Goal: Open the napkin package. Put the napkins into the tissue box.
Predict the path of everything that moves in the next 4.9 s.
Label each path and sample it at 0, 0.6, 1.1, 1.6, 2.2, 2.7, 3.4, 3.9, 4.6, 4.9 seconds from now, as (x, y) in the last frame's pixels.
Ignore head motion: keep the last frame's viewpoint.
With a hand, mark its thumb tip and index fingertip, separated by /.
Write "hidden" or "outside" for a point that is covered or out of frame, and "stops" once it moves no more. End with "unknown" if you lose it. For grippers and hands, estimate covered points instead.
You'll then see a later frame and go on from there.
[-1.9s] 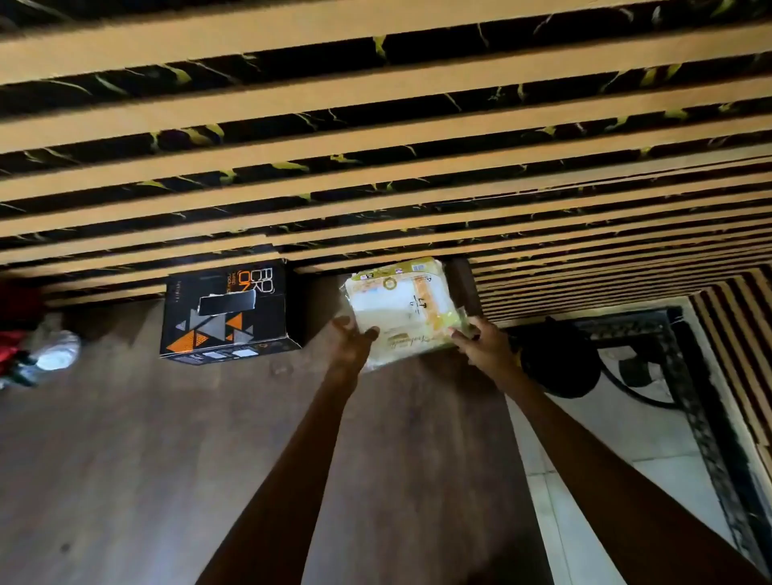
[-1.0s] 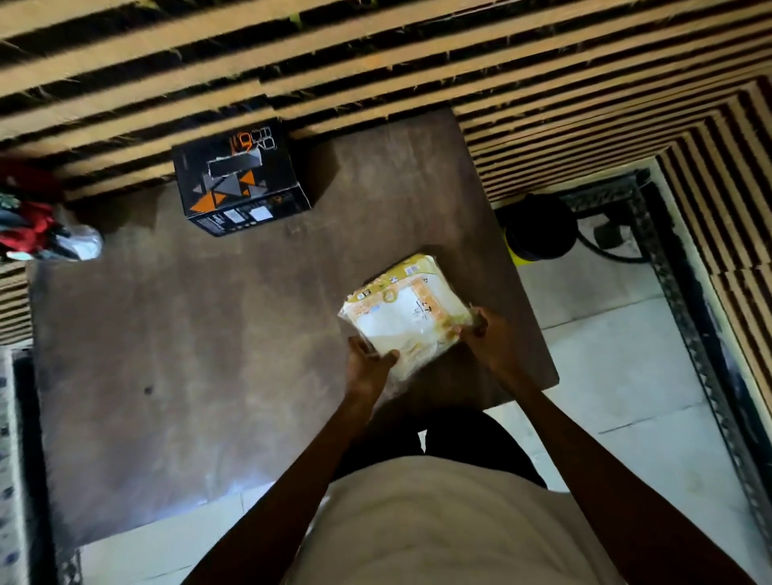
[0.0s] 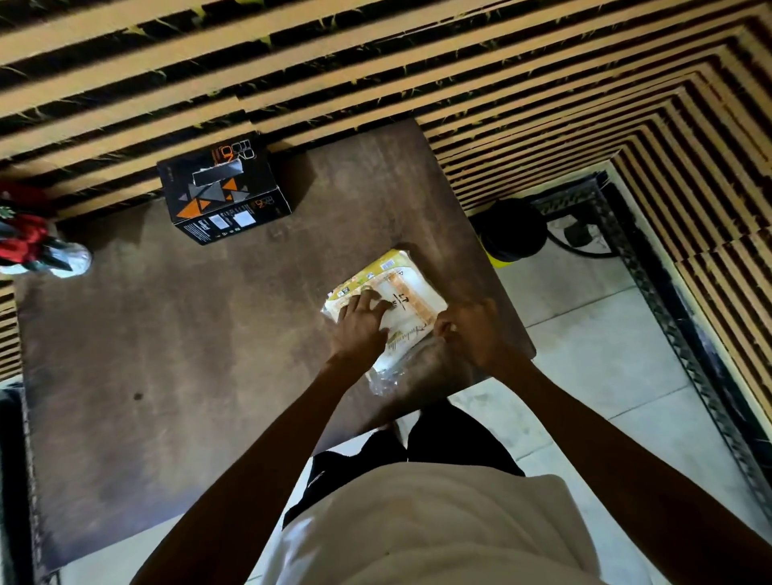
clear plastic napkin wrapper with yellow print: (392, 311) (392, 312) (405, 299) (404, 300) (387, 289) (381, 292) (349, 286) (362, 270) (395, 255) (384, 261)
stack of white napkins with orange border: (396, 314) (407, 306) (407, 306) (411, 297) (395, 292) (389, 291) (422, 283) (479, 272) (451, 341) (434, 349)
left hand: (387, 331)/(390, 304) (425, 371)/(421, 363) (408, 338)/(419, 330) (421, 325)/(409, 311) (379, 321)/(366, 296) (342, 303)/(340, 295) (312, 291)/(324, 299) (335, 307)/(331, 304) (343, 283)/(339, 286) (334, 298)/(315, 299)
right hand: (440, 320)/(444, 335) (458, 350)/(455, 345) (465, 352)/(454, 350) (434, 313)/(442, 305) (402, 291)/(410, 278) (415, 301)/(411, 309) (444, 291)/(441, 278) (499, 282)/(489, 268) (464, 324)/(471, 303) (449, 273)/(452, 258)

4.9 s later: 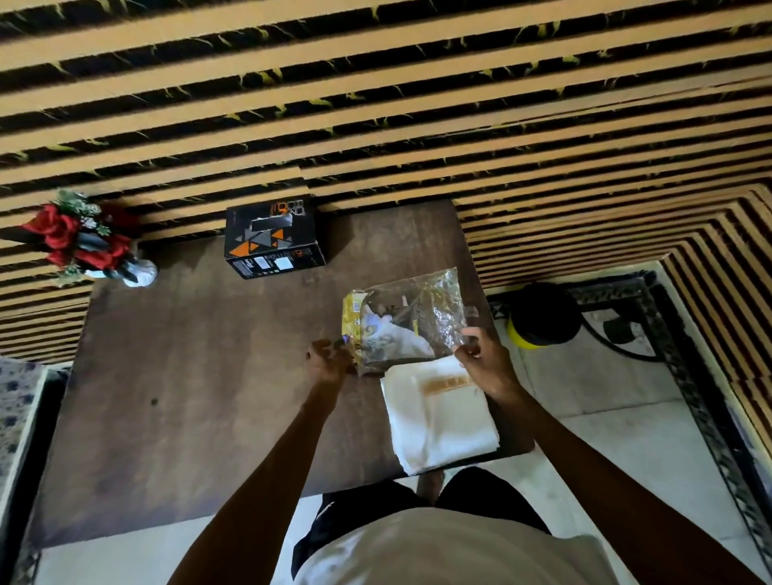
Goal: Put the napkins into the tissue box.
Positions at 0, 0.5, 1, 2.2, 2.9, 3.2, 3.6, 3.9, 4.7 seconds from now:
black and orange tissue box: (273, 236) (273, 236) (270, 258) (255, 394) (257, 394) (256, 394) (259, 396) (248, 401) (238, 405)
left hand: (343, 349)/(327, 347) (249, 281)/(240, 276) (226, 267)/(232, 262) (224, 430)/(193, 382) (260, 446)/(256, 370) (258, 446)/(254, 370) (256, 445)/(256, 372) (277, 403)/(288, 385) (312, 443)/(308, 361)
right hand: (451, 348)/(458, 334) (320, 270)/(329, 263) (268, 262)/(310, 256) (307, 411)/(303, 402) (301, 397)/(304, 391) (301, 397)/(301, 396) (334, 390)/(338, 394) (326, 419)/(345, 412) (445, 412)/(456, 406)

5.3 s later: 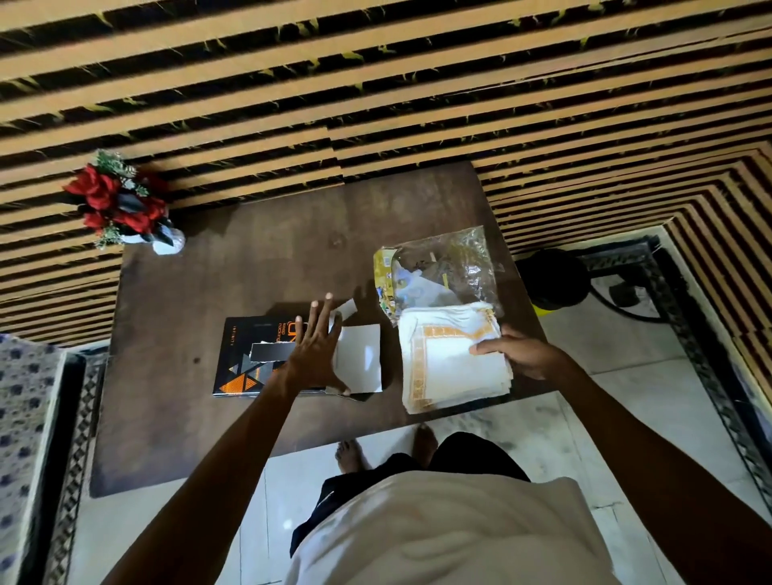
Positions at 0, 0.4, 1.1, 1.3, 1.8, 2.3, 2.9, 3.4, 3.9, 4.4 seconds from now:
stack of white napkins with orange border: (454, 357) (376, 344) (367, 348) (368, 351) (369, 352) (370, 359) (362, 351) (359, 357) (348, 358) (345, 356)
black and orange tissue box: (277, 355) (265, 358) (263, 356) (263, 357) (265, 358) (261, 360) (256, 357) stops
left hand: (349, 404)/(332, 328) (340, 392)/(332, 309) (316, 358)/(317, 330) (329, 360)/(331, 363) (332, 367)/(333, 343) (315, 398)/(311, 318) (321, 378)/(326, 345) (312, 387)/(311, 324) (287, 405)/(290, 319) (297, 395)/(306, 337)
right hand: (471, 352)/(468, 339) (416, 346)/(404, 345) (395, 334)/(386, 333) (388, 350)/(384, 333) (387, 354)/(389, 335) (398, 344)/(404, 333) (373, 346)/(380, 333) (368, 352)/(384, 335) (349, 354)/(377, 336) (354, 349)/(354, 348)

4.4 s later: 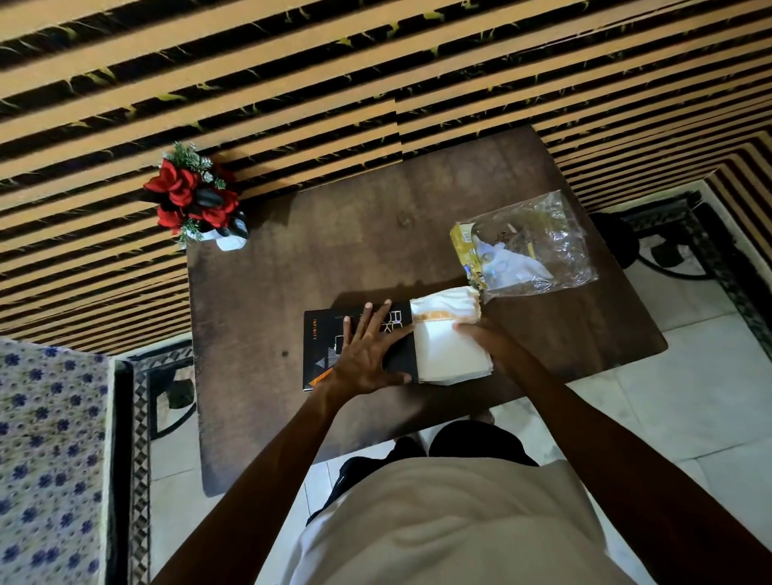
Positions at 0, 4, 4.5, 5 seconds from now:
stack of white napkins with orange border: (449, 335) hidden hidden (353, 336)
left hand: (413, 379)/(411, 319) (363, 364)/(298, 352) (435, 363)/(413, 292) (415, 338)/(414, 308)

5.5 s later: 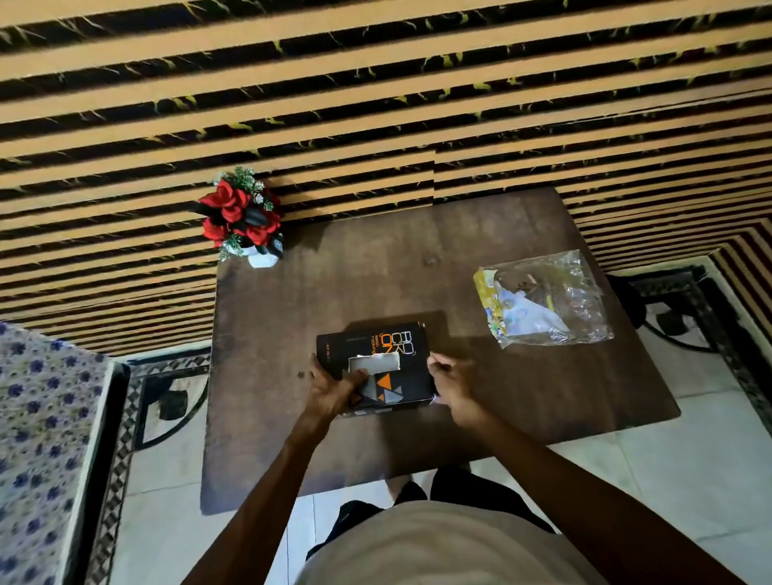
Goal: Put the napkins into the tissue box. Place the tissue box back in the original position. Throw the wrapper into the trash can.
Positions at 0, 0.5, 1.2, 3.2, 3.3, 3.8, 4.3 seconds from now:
clear plastic napkin wrapper with yellow print: (543, 300) (543, 300) (543, 300) (714, 307) (728, 307) (721, 294) (613, 308)
stack of white napkins with orange border: (376, 362) (389, 305) (377, 204) hidden hidden hidden hidden
black and orange tissue box: (375, 368) (384, 306) (374, 205) (453, 208) (453, 208) hidden hidden
left hand: (363, 376)/(342, 356) (367, 319)/(350, 299) (356, 228)/(348, 202) (730, 315)/(737, 281) (760, 313)/(742, 279) (722, 286)/(712, 273) (616, 296)/(610, 295)
right hand: (427, 358)/(427, 355) (423, 322)/(431, 306) (403, 218)/(407, 212) (754, 315)/(744, 283) (771, 313)/(763, 298) (743, 289)/(755, 286) (621, 303)/(626, 305)

